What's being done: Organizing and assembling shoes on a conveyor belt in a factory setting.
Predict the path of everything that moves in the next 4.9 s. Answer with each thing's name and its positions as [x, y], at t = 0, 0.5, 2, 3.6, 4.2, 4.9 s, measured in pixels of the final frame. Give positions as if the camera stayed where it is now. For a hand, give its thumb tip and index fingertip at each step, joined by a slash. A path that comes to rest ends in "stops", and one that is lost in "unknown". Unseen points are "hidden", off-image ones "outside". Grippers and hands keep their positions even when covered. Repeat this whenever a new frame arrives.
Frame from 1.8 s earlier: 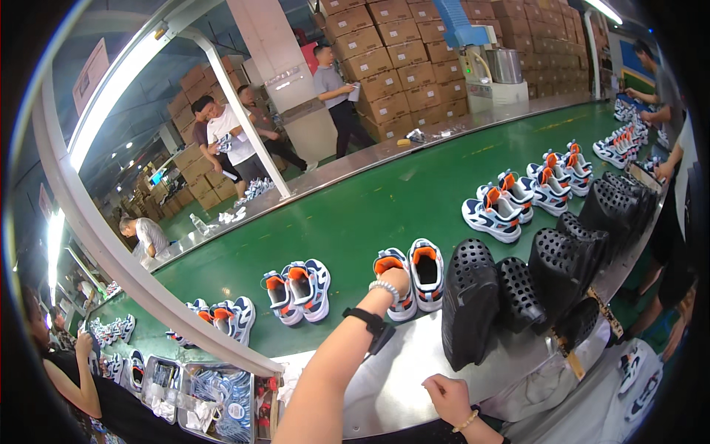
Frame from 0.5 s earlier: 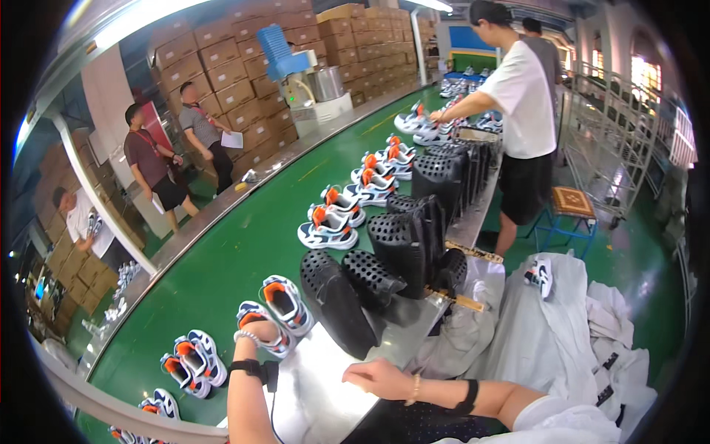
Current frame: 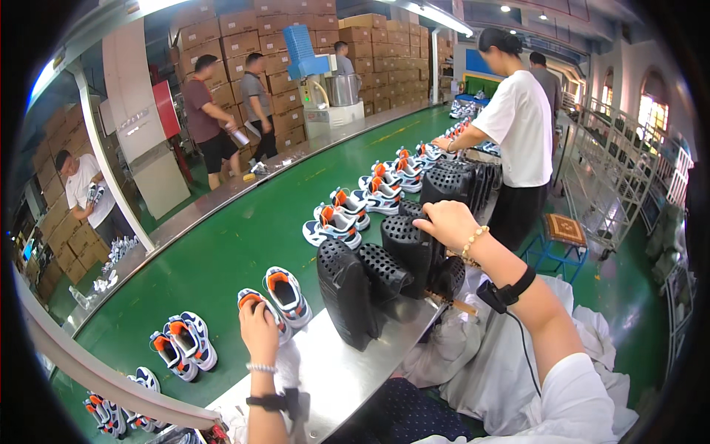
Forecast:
white and navy sneaker with orange lining: [263, 314] [252, 321] [235, 323] [218, 345] stops
white and navy sneaker with orange lining: [287, 296] [287, 296] [287, 296] [266, 303] [263, 310] [262, 308]
black perforated shoe insert: [417, 212] [364, 205] [236, 320] hidden hidden hidden
black perforated shoe insert: hidden hidden hidden [428, 190] [272, 285] hidden
left hand: [267, 314]/[261, 308] [273, 342]/[252, 328] [269, 336]/[256, 323] [284, 321]/[279, 319] [283, 332]/[263, 320] [280, 334]/[264, 325]
right hand: [413, 222]/[430, 213] [378, 217]/[405, 208] [256, 328]/[253, 323] [445, 201]/[444, 184] [284, 293]/[296, 277] [267, 314]/[269, 304]

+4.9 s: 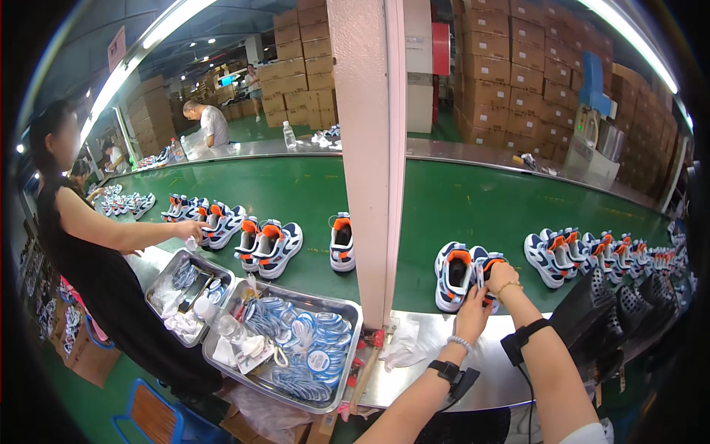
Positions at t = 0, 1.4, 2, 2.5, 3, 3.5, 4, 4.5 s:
white and navy sneaker with orange lining: [453, 276] [453, 276] [454, 269] [453, 248] [455, 256] stops
white and navy sneaker with orange lining: [485, 274] [483, 271] [484, 278] [479, 257] [484, 261] stops
white and navy sneaker with orange lining: [545, 261] [545, 261] [545, 261] [545, 261] [541, 251] [533, 267] [513, 277] [507, 277]
white and navy sneaker with orange lining: [565, 255] [565, 255] [565, 255] [565, 255] [570, 251] [559, 266] [556, 282] [556, 282]
left hand: [488, 307]/[483, 289] [476, 288]/[468, 275] [468, 299]/[461, 277] [453, 274]/[452, 256] [561, 269]/[561, 247] [545, 285]/[539, 278] [513, 276]/[509, 275] [516, 270]/[509, 272]
right hand: [485, 283]/[492, 277] [518, 346]/[511, 349] [526, 364]/[518, 366] [524, 365]/[517, 365] [521, 369]/[515, 371] [526, 368]/[520, 371] stops

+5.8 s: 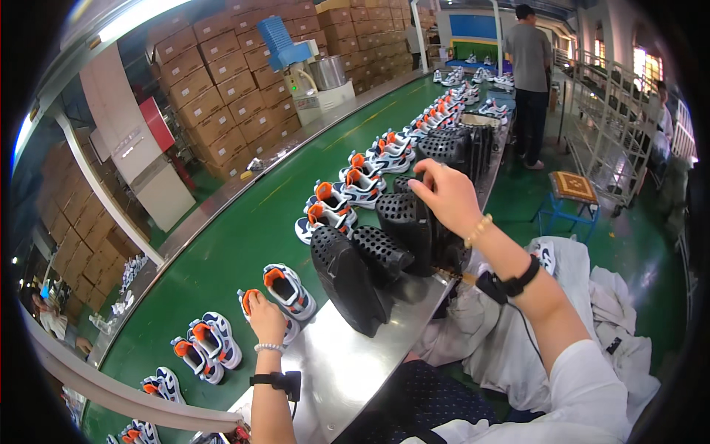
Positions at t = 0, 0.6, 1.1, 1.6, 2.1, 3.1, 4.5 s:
white and navy sneaker with orange lining: [266, 316] [265, 320] [264, 318] [252, 323] [241, 332] [246, 329] [247, 328]
white and navy sneaker with orange lining: [290, 291] [290, 291] [290, 291] [290, 291] [290, 291] [290, 291] [276, 302]
black perforated shoe insert: [408, 185] [409, 193] [402, 180] [302, 337] [264, 331] [256, 317] hidden
black perforated shoe insert: hidden hidden hidden hidden [327, 351] hidden [348, 321]
left hand: [269, 305]/[262, 298] [285, 337]/[266, 327] [282, 335]/[271, 327] [267, 337]/[278, 332] [299, 346]/[305, 346] [284, 344]/[264, 335] [308, 294]/[289, 315]
right hand: [413, 184]/[420, 178] [414, 207]/[434, 191] [412, 191]/[429, 171] [317, 343]/[330, 322] [282, 339]/[294, 313] [260, 326]/[264, 321] [443, 178]/[445, 172]

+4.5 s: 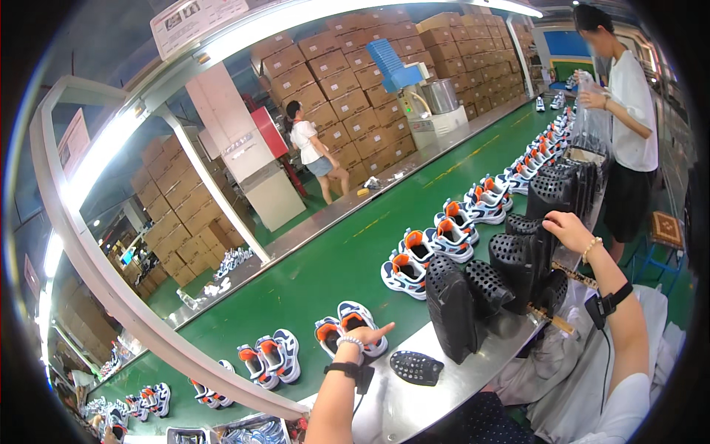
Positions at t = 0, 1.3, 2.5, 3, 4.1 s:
white and navy sneaker with orange lining: [362, 326] [361, 335] [350, 331] [350, 337] [338, 343]
black perforated shoe insert: [417, 367] [417, 367] [417, 367] [417, 367] [439, 357]
black perforated shoe insert: [526, 224] [354, 331] hidden hidden hidden
left hand: [393, 326]/[371, 340] [369, 355]/[356, 343] [362, 358]/[349, 350] [360, 360]/[345, 351] [351, 378]/[349, 369]
right hand: [544, 227]/[546, 220] [360, 333]/[367, 321] [349, 330]/[352, 331] [336, 333]/[338, 334] [452, 371]/[459, 349]

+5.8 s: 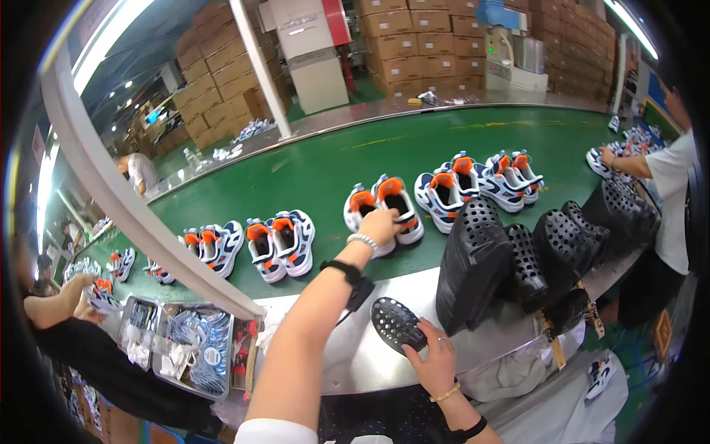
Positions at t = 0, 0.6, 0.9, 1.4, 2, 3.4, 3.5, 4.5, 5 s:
white and navy sneaker with orange lining: [367, 220] [342, 249] [343, 243] [348, 243] [356, 243] [338, 247] [342, 244] [324, 248] [324, 248]
white and navy sneaker with orange lining: [398, 209] [382, 232] [382, 232] [382, 232] [382, 232] [382, 232] [382, 232] [366, 240] [364, 243]
black perforated shoe insert: [398, 324] [390, 318] [391, 308] [398, 317] [401, 278] hidden hidden hidden hidden
left hand: [398, 228]/[392, 222] [358, 245]/[359, 239] [380, 231]/[381, 224] unknown
right hand: [405, 348]/[419, 327] [405, 346]/[420, 328] [403, 344]/[419, 326] [404, 346]/[421, 327] [400, 299]/[428, 287] [361, 294]/[346, 259] [381, 305]/[362, 266] [598, 235]/[605, 217] [604, 222]/[613, 206]

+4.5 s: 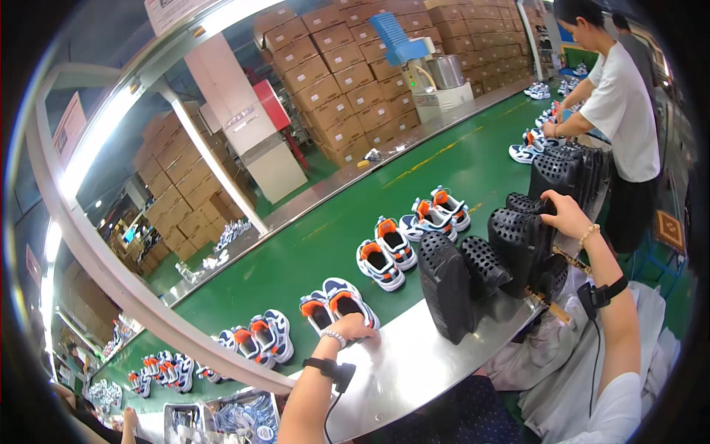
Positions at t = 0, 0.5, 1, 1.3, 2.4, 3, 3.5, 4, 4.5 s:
white and navy sneaker with orange lining: [322, 316] [322, 316] [322, 316] [322, 316] [322, 316] [303, 326] [318, 308] stops
white and navy sneaker with orange lining: [351, 305] [348, 309] [345, 308] [350, 308] [334, 313] [335, 316] [320, 308] stops
white and navy sneaker with orange lining: [379, 265] [379, 265] [379, 265] [379, 265] [379, 265] [379, 265] [379, 265] [352, 283] [372, 295]
white and navy sneaker with orange lining: [396, 243] [396, 243] [396, 243] [396, 243] [396, 243] [396, 243] [396, 243] [370, 262] [391, 275]
black perforated shoe insert: [528, 204] [528, 192] [371, 252] [340, 304] hidden hidden hidden hidden hidden
left hand: [374, 336]/[356, 332] [369, 326]/[359, 319] [358, 327]/[345, 314] [361, 329]/[349, 316] [349, 333]/[338, 324] [337, 334]/[309, 317] [354, 299]/[334, 282] [368, 283]/[365, 264] [372, 288]/[368, 292]
right hand: [541, 219]/[543, 200] [541, 206]/[546, 187] [391, 270]/[403, 251] [346, 306]/[353, 294] [329, 307]/[331, 306] [389, 349]/[383, 335] [420, 372]/[421, 370] [459, 335]/[458, 338] [423, 374]/[424, 373]

